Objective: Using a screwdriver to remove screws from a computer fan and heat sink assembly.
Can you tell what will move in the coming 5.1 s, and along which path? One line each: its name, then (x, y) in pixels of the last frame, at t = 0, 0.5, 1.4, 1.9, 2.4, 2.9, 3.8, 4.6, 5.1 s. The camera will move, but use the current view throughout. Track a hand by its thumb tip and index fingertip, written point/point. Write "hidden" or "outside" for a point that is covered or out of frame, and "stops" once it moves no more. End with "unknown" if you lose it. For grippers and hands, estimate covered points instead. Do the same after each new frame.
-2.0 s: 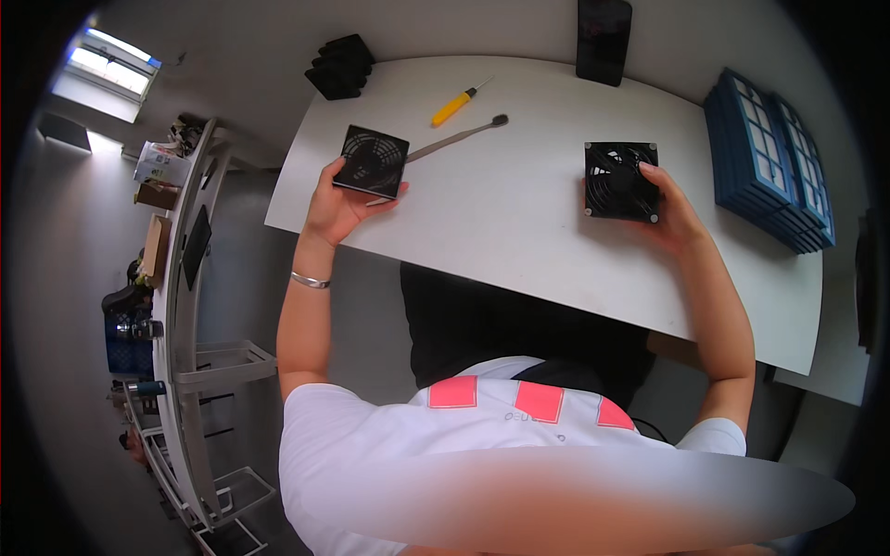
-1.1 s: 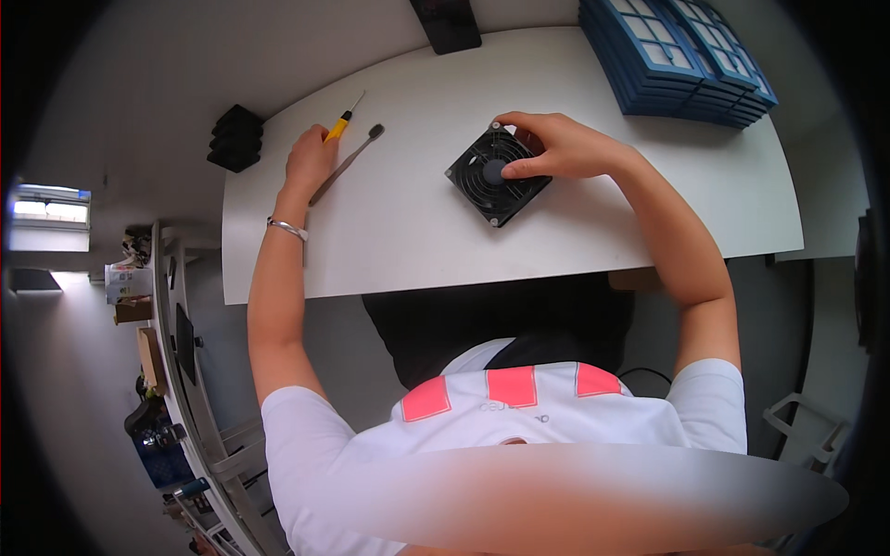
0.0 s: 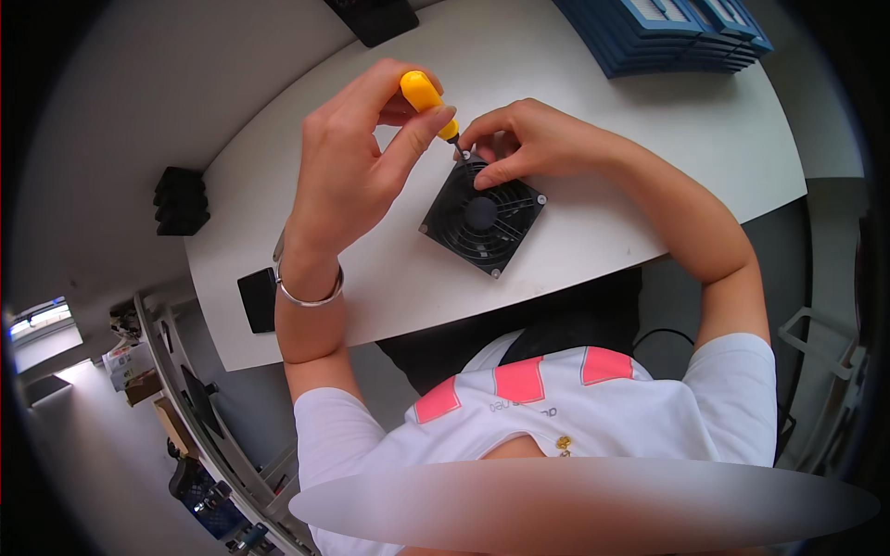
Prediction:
black computer fan with wire grille: (481, 214) (486, 216) (495, 210) (494, 208) (488, 211) (480, 216) (478, 203) (442, 135) (425, 115)
yellow-handled screwdriver: (435, 111) (452, 115) (494, 114) (484, 91) (271, 132) (312, 121) (357, 146) (349, 176) (357, 186)
left hand: (449, 116)/(432, 94) (462, 127)/(477, 76) (506, 127)/(472, 110) (474, 113)/(456, 85) (274, 76)/(206, 43) (339, 117)/(308, 68) (370, 106)/(339, 74) (373, 146)/(392, 167) (419, 173)/(395, 155)
right hand: (479, 191)/(467, 158) (482, 189)/(466, 160) (488, 177)/(485, 147) (484, 170)/(480, 148) (474, 152)/(478, 158) (473, 145)/(474, 160) (469, 145)/(475, 149) (476, 77)/(473, 88) (480, 70)/(473, 70)

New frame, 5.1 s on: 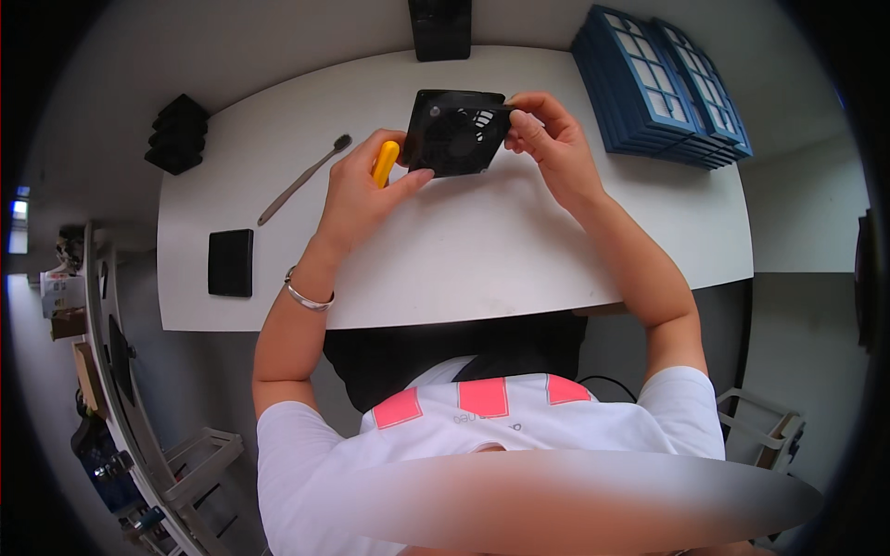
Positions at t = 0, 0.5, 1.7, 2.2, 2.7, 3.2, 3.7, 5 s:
black computer fan with wire grille: (456, 132) (445, 125) (427, 158) (444, 194) (461, 189) (483, 188) (505, 191) (472, 202)
yellow-handled screwdriver: (382, 170) (363, 173) (348, 154) (375, 165) (379, 188) (385, 178) (384, 185) (392, 175)
left hand: (433, 179)/(413, 158) (391, 154)/(386, 128) (370, 127)/(377, 141) (398, 140)/(404, 158) (394, 147)/(414, 157) (418, 158)/(424, 164) (423, 172)/(430, 184) (413, 165)/(433, 162)
right hand: (516, 112)/(508, 109) (508, 132)/(510, 112) (478, 168)/(484, 180) (486, 154)/(460, 148) (498, 145)/(468, 148) (501, 139)/(480, 154) (480, 192)/(452, 193) (482, 151)/(473, 161)

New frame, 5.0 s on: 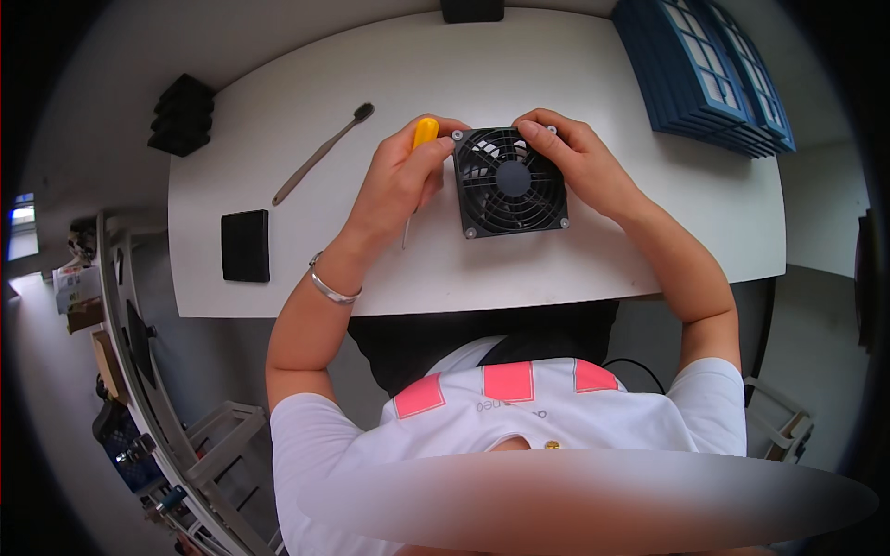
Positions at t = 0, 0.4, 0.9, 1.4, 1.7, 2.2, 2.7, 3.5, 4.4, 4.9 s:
black computer fan with wire grille: (510, 181) (503, 185) (502, 189) (500, 192) (497, 191) (495, 191) (502, 193) (499, 202) stops
yellow-handled screwdriver: (421, 150) (378, 133) (389, 137) (402, 137) (416, 119) (460, 98) (447, 124) hidden hidden hidden
left hand: (446, 140)/(467, 135) (384, 99)/(410, 98) (369, 132)/(388, 118) (438, 147)/(420, 114) (453, 122)/(426, 88) (477, 84)/(443, 75) (476, 106)/(478, 100) (453, 109)/(435, 106) (471, 90)/(450, 80) (473, 94)/(464, 82)
right hand: (523, 125)/(510, 134) (516, 135)/(516, 147) (508, 155)/(513, 149) (506, 160)/(515, 151) (503, 160)/(513, 150) (501, 162)/(511, 149) (511, 162)/(523, 152) (458, 144)/(453, 117) (477, 139)/(475, 119) (480, 140)/(480, 123)

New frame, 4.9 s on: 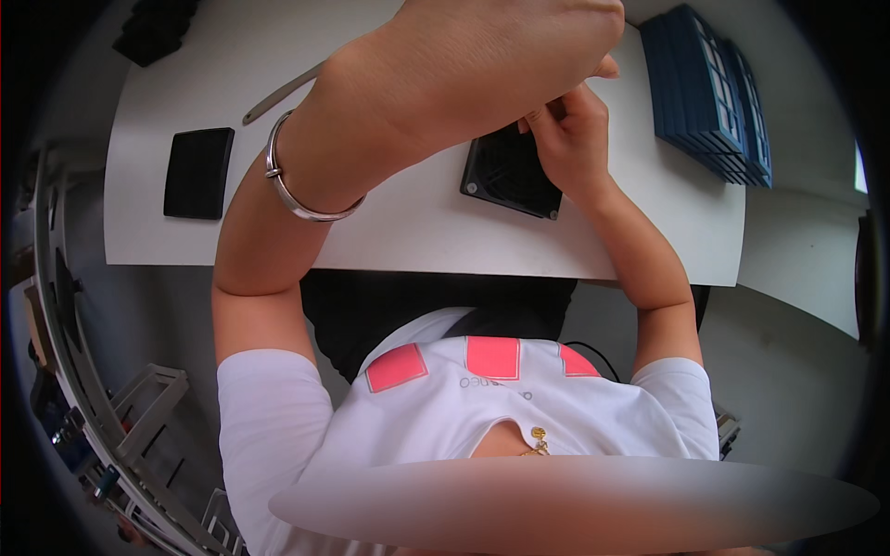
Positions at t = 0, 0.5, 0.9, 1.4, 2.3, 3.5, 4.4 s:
black computer fan with wire grille: (512, 171) (511, 170) (514, 171) (518, 165) (509, 163) (497, 163) (473, 140)
yellow-handled screwdriver: hidden (601, 45) hidden hidden (464, 93) (407, 185) (397, 173)
left hand: (551, 47)/(547, 32) (546, 57)/(531, 36) (541, 56)/(528, 39) (519, 83)/(494, 69) (480, 112)/(469, 90) (438, 193)/(422, 163) (417, 191)/(413, 162)
right hand: (508, 96)/(513, 80) (506, 98)/(509, 84) (519, 114)/(514, 97) (510, 107)/(504, 94) (505, 122)/(500, 105) (548, 143)/(543, 131) (523, 126)/(518, 119)

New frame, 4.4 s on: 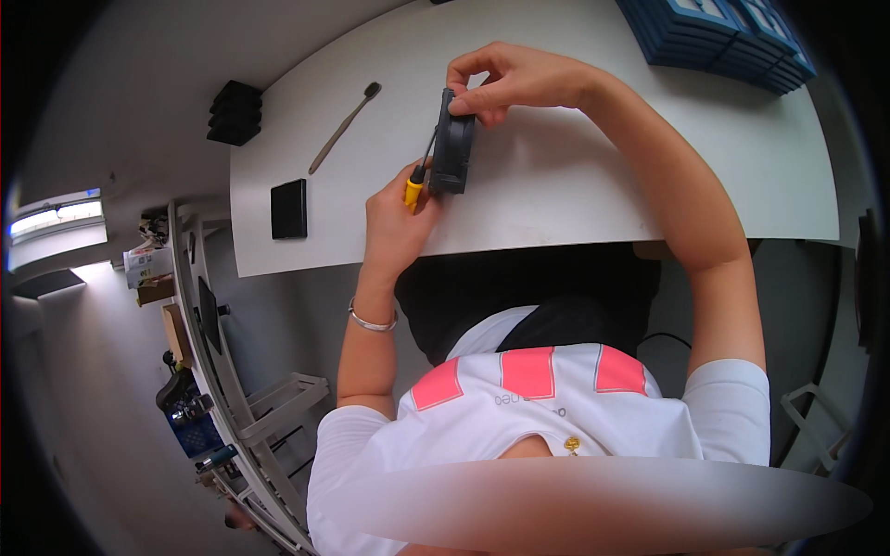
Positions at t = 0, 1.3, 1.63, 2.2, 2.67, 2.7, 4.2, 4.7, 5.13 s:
black computer fan with wire grille: (452, 142) (448, 150) (447, 150) (452, 149) (470, 147) (470, 148) (465, 140) (457, 144) (457, 144)
yellow-handled screwdriver: (416, 185) (422, 124) (420, 121) (401, 189) (423, 202) (422, 204) (426, 190) (413, 194) (414, 197)
left hand: (434, 194)/(430, 174) (426, 146)/(419, 159) (430, 142)/(420, 155) (433, 202)/(427, 180) (433, 211)/(429, 178) (433, 213)/(428, 179) (458, 196)/(436, 191) (460, 200)/(426, 193) (460, 201)/(428, 196)
right hand: (455, 117)/(472, 111) (445, 116)/(463, 108) (444, 116)/(460, 108) (449, 116)/(468, 107) (476, 105)/(472, 97) (477, 107)/(471, 98) (485, 100)/(475, 88) (476, 100)/(468, 95) (475, 103)/(467, 93)

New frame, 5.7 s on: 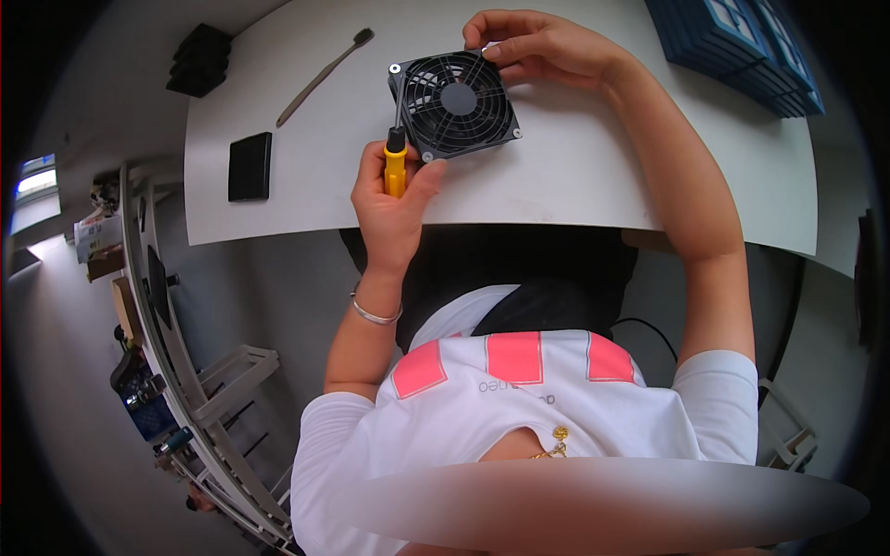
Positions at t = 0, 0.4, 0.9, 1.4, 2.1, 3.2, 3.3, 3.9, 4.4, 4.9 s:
yellow-handled screwdriver: (395, 157) (371, 154) (363, 153) (361, 154) (365, 155) (407, 107) (405, 94) (411, 51) (402, 42) (387, 56)
left hand: (440, 164)/(412, 155) (408, 159)/(389, 146) (396, 161)/(382, 145) (392, 163)/(377, 150) (397, 164)/(382, 149) (405, 117)/(413, 86) (398, 108)/(414, 76) (387, 62)/(427, 41) (408, 55)/(407, 23) (397, 68)/(373, 53)
right hand: (481, 52)/(467, 47) (493, 56)/(463, 49) (508, 59)/(464, 46) (505, 69)/(463, 50) (507, 68)/(465, 52) (496, 78)/(478, 60) (498, 79)/(478, 60) (487, 76)/(455, 63) (480, 69)/(450, 57) (479, 65)/(454, 57)

